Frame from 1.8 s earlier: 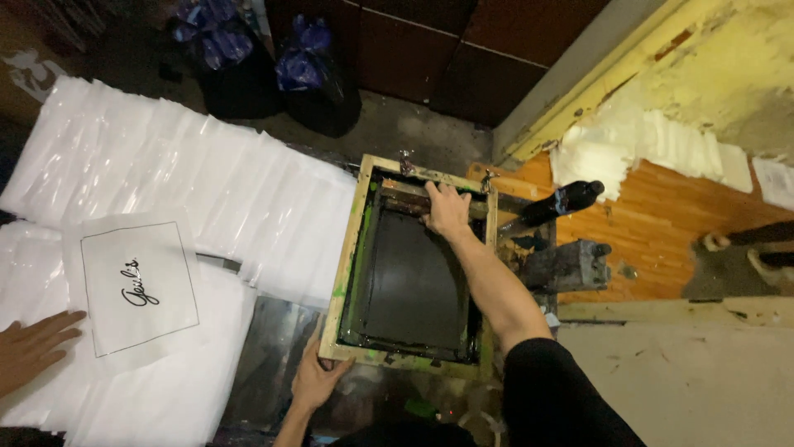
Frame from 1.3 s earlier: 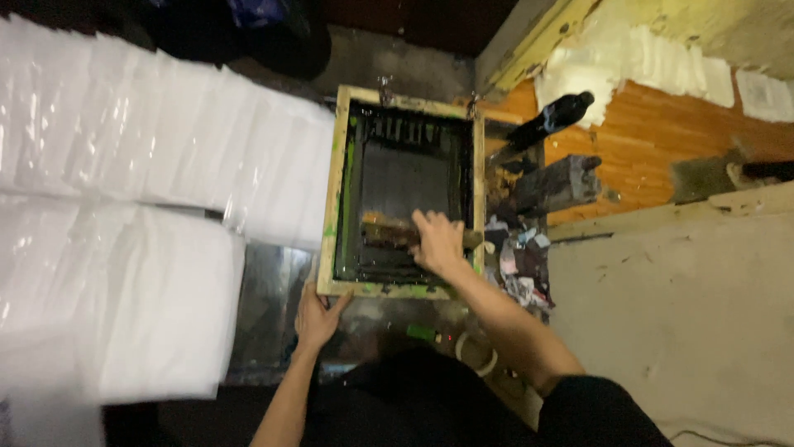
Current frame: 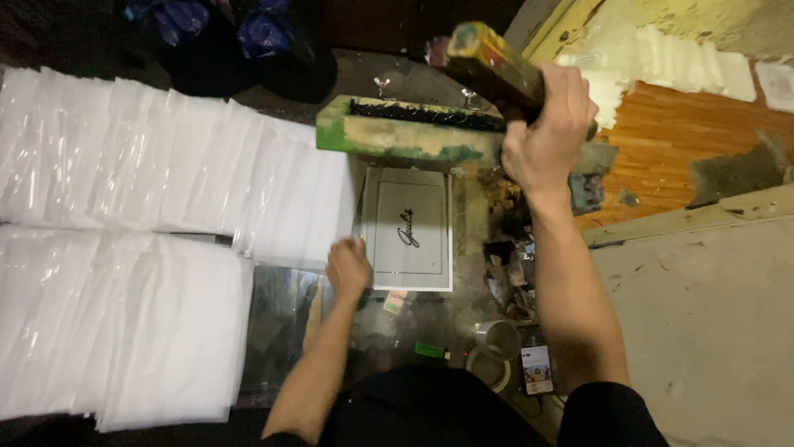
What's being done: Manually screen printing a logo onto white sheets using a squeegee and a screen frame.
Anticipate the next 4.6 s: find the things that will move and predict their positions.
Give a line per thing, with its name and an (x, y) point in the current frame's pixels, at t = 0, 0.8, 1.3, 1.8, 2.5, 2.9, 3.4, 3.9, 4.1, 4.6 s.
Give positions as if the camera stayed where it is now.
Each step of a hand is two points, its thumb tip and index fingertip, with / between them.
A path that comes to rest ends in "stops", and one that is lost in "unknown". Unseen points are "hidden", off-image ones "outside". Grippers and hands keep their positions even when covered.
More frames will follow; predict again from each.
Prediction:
wooden screen printing frame: (453, 137) (480, 101) (468, 100) (460, 103) (435, 171) (409, 221) (409, 209) (407, 215) (410, 214) (440, 131)
paint-stained wooden squeegee: (511, 81) (501, 23) (511, 27) (505, 28) (464, 203) (415, 142) (427, 260) (413, 154) (416, 179) (505, 92)
translucent white plastic sheet: (408, 228) (142, 269) (147, 277) hidden hidden hidden hidden hidden hidden hidden
translucent white plastic sheet: hidden hidden (339, 201) (407, 223) (413, 274) hidden hidden hidden hidden (408, 223)
left hand: (356, 239)/(355, 245) (219, 271)/(174, 263) (344, 240)/(349, 219) (434, 256)/(414, 225) (365, 285)/(349, 258) (356, 312)/(345, 306) (354, 310)/(336, 317) (352, 312)/(337, 319) (354, 309)/(331, 321) (352, 217)/(355, 231)
right hand: (526, 112)/(528, 73) (524, 69)/(545, 16) (520, 67)/(535, 14) (511, 70)/(525, 24) (483, 224)/(480, 191) (410, 160)/(412, 129) (425, 278)/(424, 250) (420, 166)/(410, 148) (412, 197)/(412, 168) (520, 134)/(523, 86)

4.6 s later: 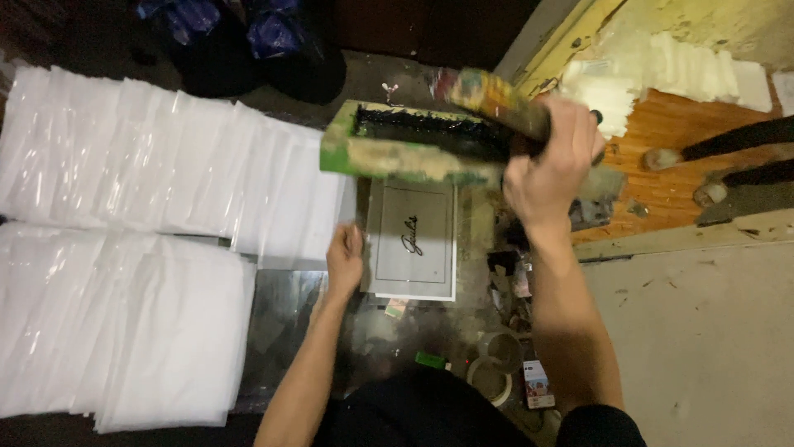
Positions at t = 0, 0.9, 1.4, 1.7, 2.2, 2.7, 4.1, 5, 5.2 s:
wooden screen printing frame: (447, 147) (476, 113) (482, 106) (490, 106) (483, 117) (467, 120) (413, 230) (409, 214) (408, 221)
paint-stained wooden squeegee: (515, 109) (555, 78) (541, 58) (553, 61) (526, 46) (518, 47) (421, 194) (418, 256) (420, 166)
translucent white plastic sheet: (412, 236) (414, 232) (279, 241) (125, 264) (115, 276) stops
translucent white plastic sheet: hidden hidden hidden hidden (329, 217) (411, 237) hidden hidden hidden
left hand: (355, 226)/(359, 240) (373, 264)/(362, 265) (237, 292)/(233, 305) (200, 285)/(163, 276) (330, 225)/(331, 208) (424, 262)/(417, 230) (356, 319)/(342, 307) (360, 312)/(333, 304) (355, 319)/(329, 290)
right hand: (529, 152)/(533, 105) (554, 100)/(563, 75) (541, 84)/(566, 41) (548, 80)/(572, 55) (545, 89)/(548, 36) (532, 95)/(546, 39) (425, 202)/(413, 188) (415, 271)/(413, 249) (419, 180)/(415, 155)

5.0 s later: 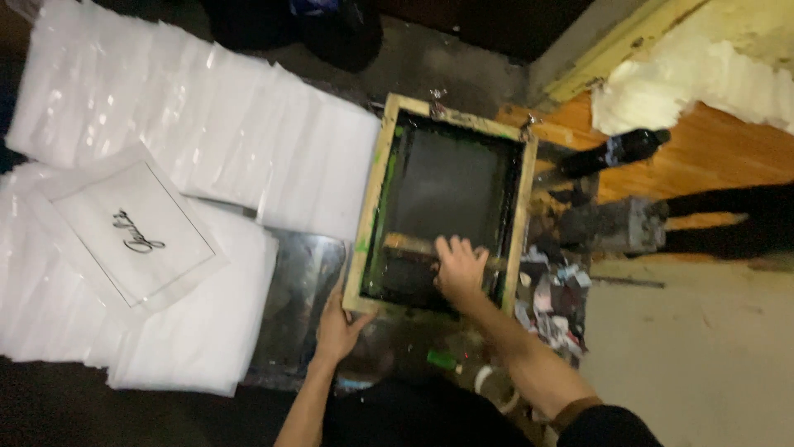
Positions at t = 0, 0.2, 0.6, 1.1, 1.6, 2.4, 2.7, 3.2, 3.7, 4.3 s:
wooden screen printing frame: (444, 211) (441, 217) (456, 219) (514, 180) (522, 173) (531, 183) (535, 185) (539, 188) (531, 183) (531, 176)
paint-stained wooden squeegee: (444, 253) (459, 160) (468, 274) (587, 161) (608, 147) (609, 143) (607, 144) (610, 140) (608, 136) (604, 135)
left hand: (382, 305)/(354, 292) (373, 310)/(351, 276) (382, 299)/(363, 291) outside outside outside outside outside outside (465, 424)/(448, 390)
right hand: (439, 268)/(440, 246) (456, 174)/(457, 148) (475, 287)/(469, 262) (593, 204)/(613, 162) (608, 196)/(636, 142) (611, 183)/(631, 146) (607, 185)/(634, 140) (611, 189)/(643, 142) (611, 183)/(642, 141) (604, 173)/(632, 129)

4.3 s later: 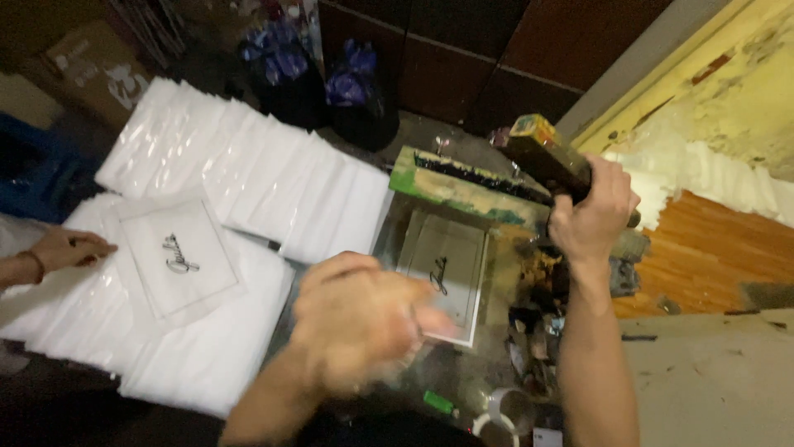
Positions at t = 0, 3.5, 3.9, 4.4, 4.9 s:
wooden screen printing frame: (509, 201) (523, 167) (512, 169) (505, 162) (504, 161)
paint-stained wooden squeegee: (561, 168) (566, 112) (554, 121) (553, 115) (551, 113)
translucent white plastic sheet: hidden hidden (343, 210) (345, 214) (430, 267)
right hand: (567, 199)/(580, 162) (568, 141)/(591, 104) (559, 148)/(579, 115) (555, 144)/(575, 107) (551, 135)/(573, 107)

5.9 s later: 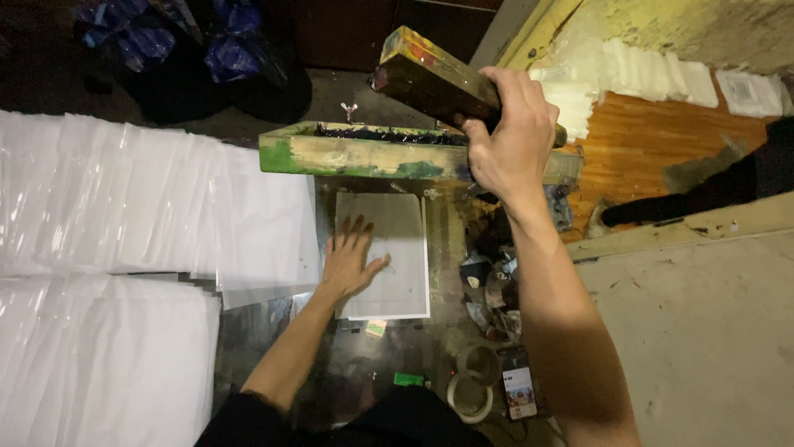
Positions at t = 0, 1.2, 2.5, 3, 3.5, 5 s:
wooden screen printing frame: (416, 154) (379, 249) (399, 213) (418, 158) (424, 153) (407, 154)
paint-stained wooden squeegee: (457, 89) (396, 308) (436, 248) (463, 103) (466, 89) (451, 82)
translucent white plastic sheet: (380, 255) hidden (386, 318) (362, 255) (83, 330) hidden
left hand: (385, 260)/(370, 238) (332, 350)/(319, 336) (324, 298)/(315, 281) (314, 300)/(313, 305) (188, 326)/(140, 324) (395, 296)/(374, 259)
right hand: (469, 125)/(481, 83) (404, 309)/(395, 294) (452, 268)/(449, 234) (485, 138)/(485, 94) (482, 118)/(494, 74) (465, 119)/(481, 83)

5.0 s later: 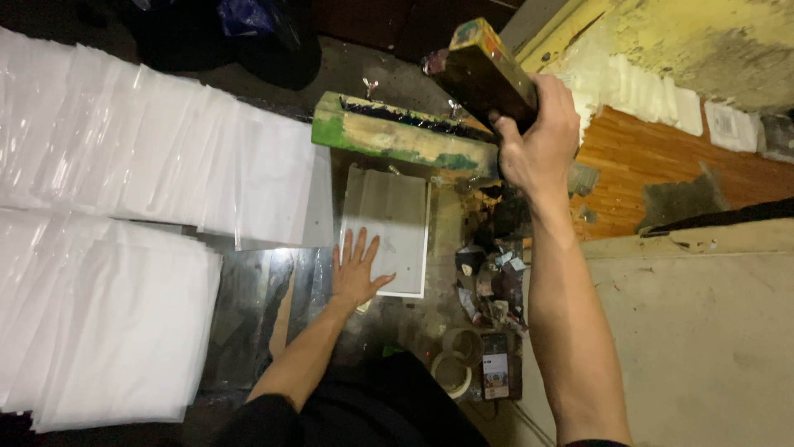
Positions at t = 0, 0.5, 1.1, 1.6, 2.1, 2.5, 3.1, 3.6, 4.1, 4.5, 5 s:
wooden screen printing frame: (440, 143) (439, 144) (385, 226) (384, 222) (381, 226) (379, 220) (383, 225) (380, 216) (383, 223) (430, 164) (436, 126)
paint-stained wooden squeegee: (494, 81) (491, 84) (409, 221) (406, 185) (394, 274) (389, 291) (395, 162) (386, 250) (402, 229) (497, 141) (512, 64)
translucent white plastic sheet: (383, 231) (383, 231) hidden hidden hidden hidden hidden hidden hidden (380, 245) (321, 253)
left hand: (394, 276)/(377, 238) (390, 277)/(374, 237) (329, 321)/(308, 300) (327, 319)/(312, 303) (333, 321)/(314, 313) (327, 321)/(312, 309) (326, 322)/(314, 299) (314, 323)/(297, 310) (326, 316)/(312, 310) (328, 233)/(328, 231) (262, 295)/(265, 298)
right hand: (501, 118)/(522, 87) (495, 114)/(517, 82) (415, 230)/(405, 210) (414, 203)/(407, 180) (402, 278)/(391, 259) (391, 303)/(384, 283) (389, 189)/(394, 155) (387, 255)/(388, 244) (401, 238)/(400, 214) (507, 184)/(519, 140) (526, 98)/(546, 62)

